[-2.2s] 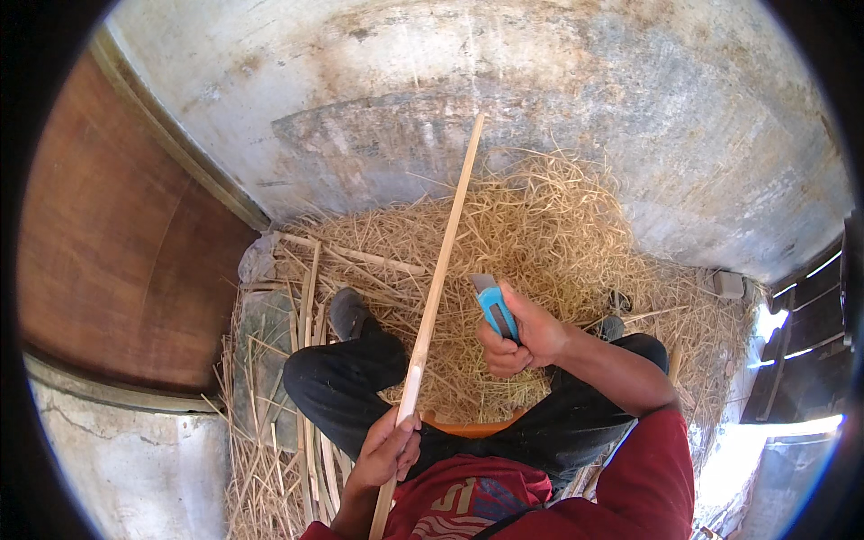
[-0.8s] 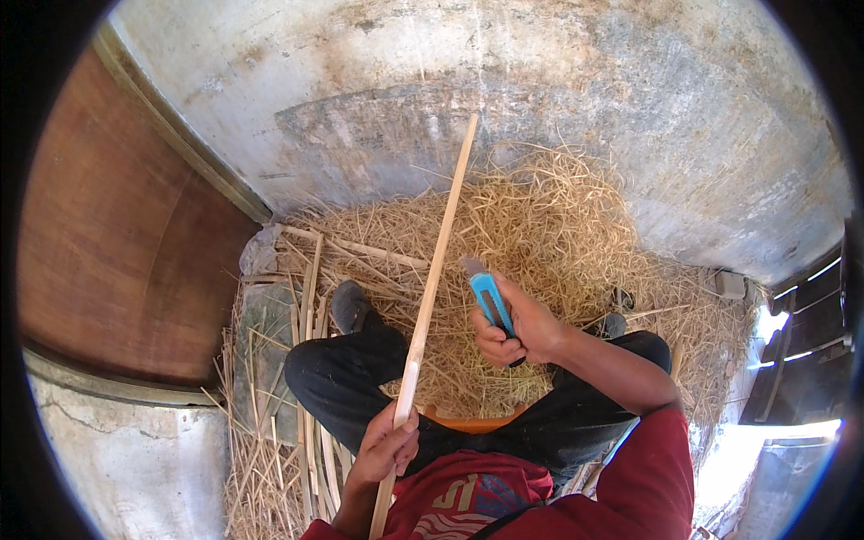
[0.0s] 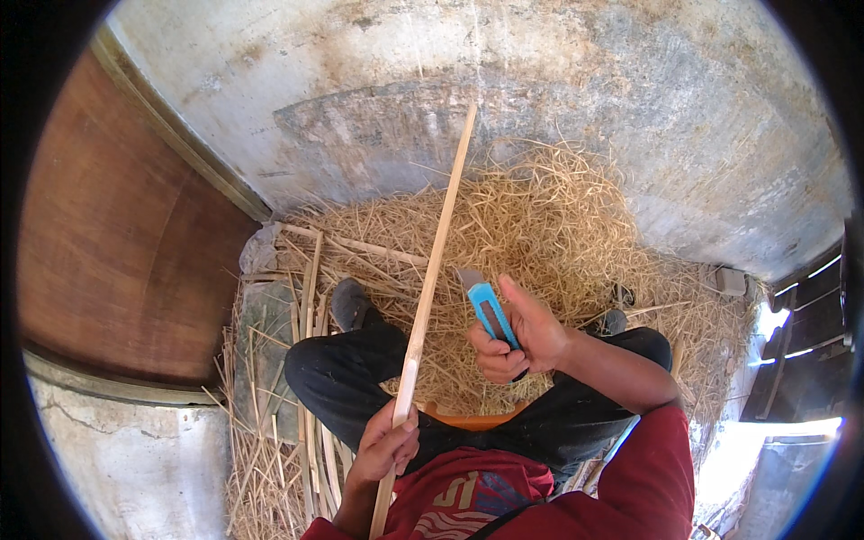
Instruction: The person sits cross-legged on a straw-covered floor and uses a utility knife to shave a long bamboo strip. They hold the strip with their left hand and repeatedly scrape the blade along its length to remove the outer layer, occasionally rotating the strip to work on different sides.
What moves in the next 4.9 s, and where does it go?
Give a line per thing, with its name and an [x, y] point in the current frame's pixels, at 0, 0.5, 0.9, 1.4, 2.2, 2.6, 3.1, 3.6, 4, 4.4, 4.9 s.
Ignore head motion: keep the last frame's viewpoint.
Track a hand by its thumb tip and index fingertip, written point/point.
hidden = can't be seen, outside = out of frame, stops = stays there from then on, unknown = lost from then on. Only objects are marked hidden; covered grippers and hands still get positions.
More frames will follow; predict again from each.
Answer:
long bamboo strip: [425, 310] [435, 309] [443, 313] [488, 322] [463, 312] [462, 323] [437, 321] [463, 332] [457, 325] [465, 328] [512, 346]
blue utility knife: [490, 315] [470, 321] [478, 291] [564, 179] [513, 241] [514, 240] [469, 332] [517, 240] [514, 247] [520, 239] [606, 172]
left hand: [411, 420]/[414, 422] [406, 417]/[420, 428] [410, 425]/[423, 439] [431, 456]/[440, 464] [418, 426]/[429, 442] [419, 424]/[417, 443] [408, 420]/[403, 442] [418, 433]/[415, 455] [416, 430]/[414, 453] [419, 432]/[416, 456] [438, 473]/[442, 486]
right hand: [505, 270]/[512, 346] [462, 340]/[498, 318] [465, 302]/[501, 288] [554, 177]/[569, 192] [490, 262]/[521, 258] [496, 250]/[524, 254] [466, 333]/[496, 313] [491, 265]/[525, 269] [495, 265]/[520, 265] [503, 247]/[528, 254] [598, 164]/[603, 193]

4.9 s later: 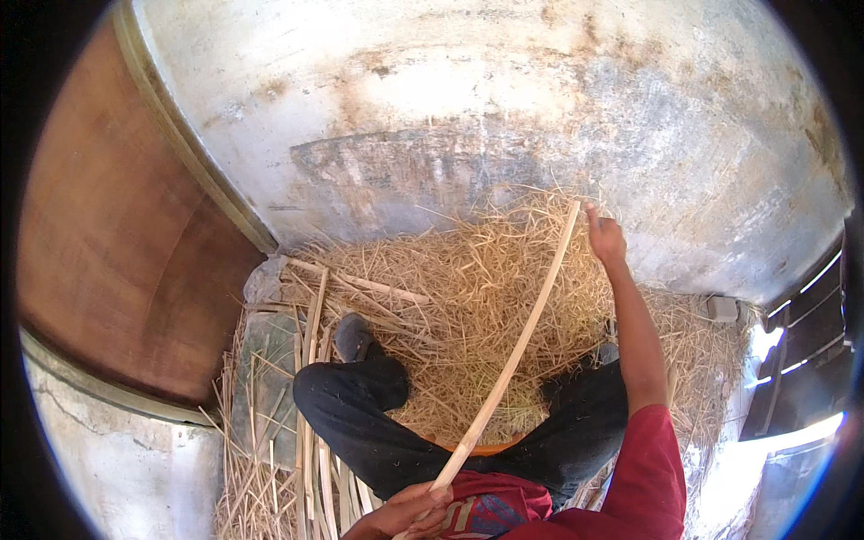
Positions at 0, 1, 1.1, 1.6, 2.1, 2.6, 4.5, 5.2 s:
long bamboo strip: [509, 370] [442, 333] [438, 336] [435, 338] [436, 339] [439, 339] [462, 357] [458, 351]
blue utility knife: [594, 213] [500, 273] [498, 274] [491, 280] [484, 286] [483, 294] [605, 224] [505, 275]
left hand: [441, 488]/[444, 501] [414, 427]/[428, 443] [411, 429]/[425, 445] [410, 430]/[425, 446] [411, 429]/[424, 446] [416, 429]/[427, 445] [422, 475]/[433, 485] [420, 443]/[429, 462]
right hand: [586, 206]/[592, 233] [508, 273]/[516, 296] [505, 274]/[514, 297] [500, 282]/[512, 307] [492, 289]/[504, 310] [491, 295]/[499, 313] [589, 210]/[593, 224] [489, 283]/[509, 286]

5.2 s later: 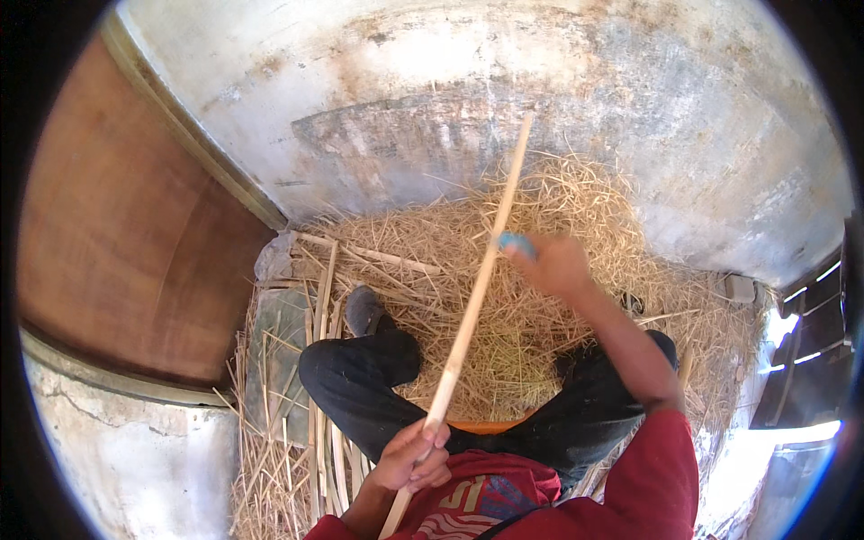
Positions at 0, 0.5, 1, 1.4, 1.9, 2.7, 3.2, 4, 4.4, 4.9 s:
long bamboo strip: [467, 327] [461, 331] [441, 331] [441, 325] [481, 325] [453, 327] [444, 328] [445, 327] [442, 332] [454, 333]
blue utility knife: [518, 244] [503, 285] [472, 319] [478, 277] [545, 190] [477, 293] [477, 317] [473, 325] [465, 334] [504, 264]
left hand: [425, 424]/[435, 444] [423, 416]/[428, 437] [424, 409]/[429, 425] [418, 419]/[425, 436] [436, 442]/[443, 454] [429, 424]/[440, 424] [424, 420]/[435, 419] [426, 421]/[435, 419] [432, 424]/[435, 424] [429, 435]/[430, 422]
right hand: [501, 252]/[523, 256] [490, 298]/[515, 292] [463, 335]/[495, 312] [466, 292]/[500, 284] [526, 194]/[540, 210] [482, 297]/[499, 310] [477, 321]/[498, 319] [471, 332]/[499, 320] [464, 333]/[493, 318] [486, 283]/[505, 273]

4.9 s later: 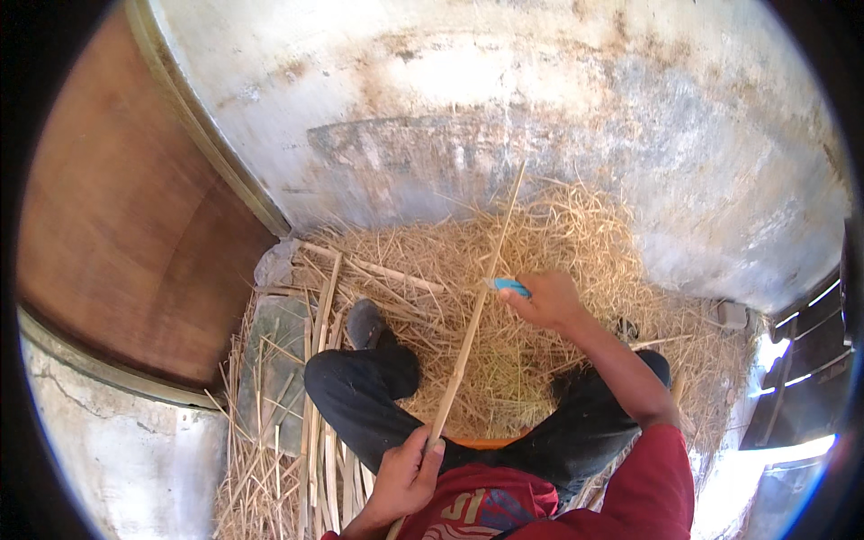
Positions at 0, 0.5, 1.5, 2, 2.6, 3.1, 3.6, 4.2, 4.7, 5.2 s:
long bamboo strip: [464, 350] [471, 343] [506, 338] [470, 318] [478, 334] [478, 347] [463, 349] [470, 350] [482, 356] [513, 370]
blue utility knife: [512, 286] [495, 351] [586, 185] [556, 249] [519, 264] [520, 279] [482, 350] [515, 285] [535, 256] [601, 221]
left hand: [437, 447]/[437, 435] [437, 457]/[441, 444] [451, 464]/[455, 454] [431, 412]/[454, 421] [447, 432]/[458, 429] [443, 437]/[454, 433] [437, 442]/[443, 436] [437, 447]/[443, 438] [437, 466]/[443, 457] [453, 479]/[457, 475]
right hand: [496, 303]/[511, 294] [490, 362]/[511, 348] [573, 183]/[586, 202] [544, 251]/[567, 268] [501, 276]/[531, 278] [504, 293]/[530, 288] [474, 365]/[503, 349] [505, 294]/[528, 292] [525, 256]/[535, 269] [586, 209]/[599, 240]

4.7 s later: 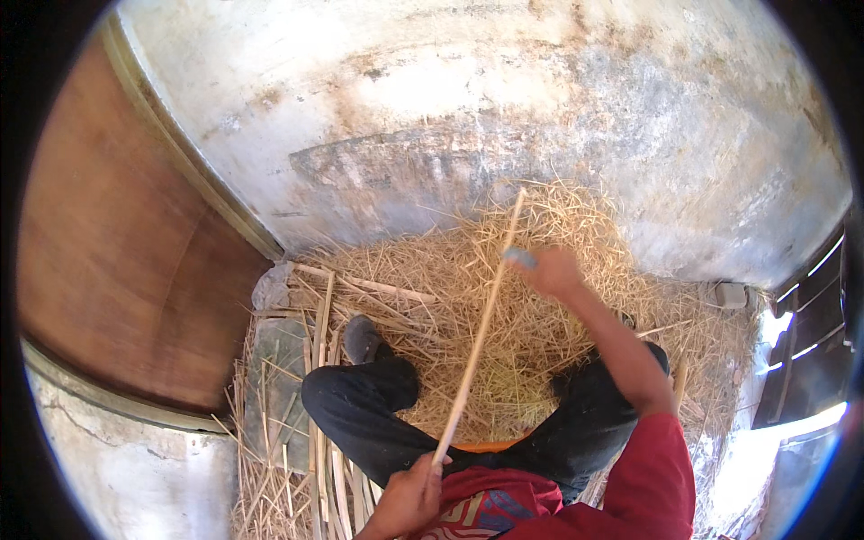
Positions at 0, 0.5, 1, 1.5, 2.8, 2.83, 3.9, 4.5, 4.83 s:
long bamboo strip: [474, 360] [505, 372] [449, 335] [477, 322] hidden hidden [461, 352] [462, 344] [482, 355]
blue utility knife: [521, 258] [587, 217] [564, 254] [531, 296] [512, 302] [512, 301] [486, 333] [494, 308] [531, 259]
left hand: [437, 470]/[442, 461] [451, 481]/[457, 478] [420, 440]/[438, 442] [447, 402]/[467, 409] unknown
right hand: [510, 258]/[523, 271] [570, 207]/[587, 236] [576, 219]/[572, 271] [546, 254]/[545, 319] [512, 276]/[525, 327] [512, 275]/[525, 326] [481, 330]/[506, 311] [485, 320]/[511, 315] [514, 271]/[535, 277]

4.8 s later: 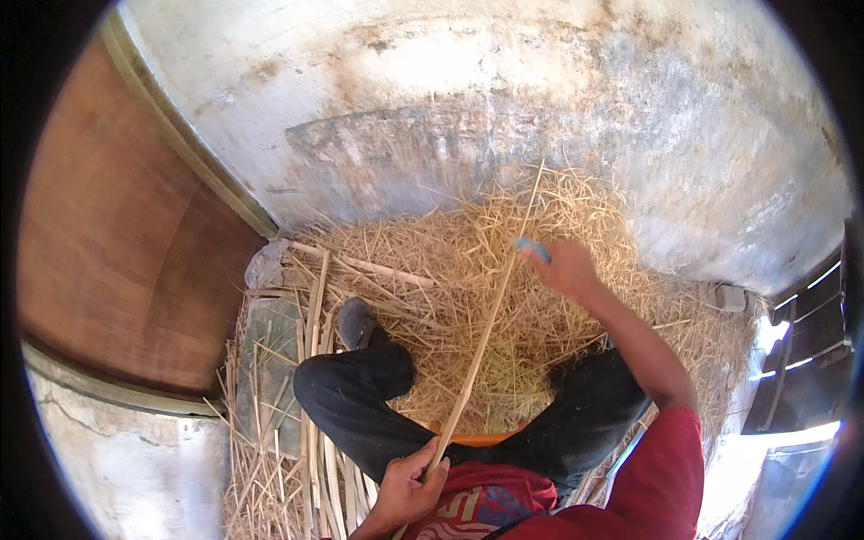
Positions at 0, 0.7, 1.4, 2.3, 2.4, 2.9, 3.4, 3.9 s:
long bamboo strip: [481, 351] [524, 363] [481, 323] [490, 342] [496, 344] [445, 350] [456, 353] [457, 342]
blue utility knife: [536, 250] [620, 208] [514, 280] [544, 224] [554, 213] [589, 238] [490, 323] [489, 311]
left hand: [444, 463]/[443, 439] [455, 495]/[461, 475] [450, 427]/[468, 414] [453, 458]/[462, 440] [454, 462]/[464, 444] [410, 449]/[437, 446] [422, 435]/[439, 457] [429, 434]/[438, 454]
right hand: [518, 263]/[539, 268] [608, 193]/[619, 220] [504, 296]/[534, 287] [529, 230]/[549, 241] [539, 215]/[556, 228] [570, 228]/[583, 249] [479, 339]/[508, 324] [480, 319]/[514, 299]

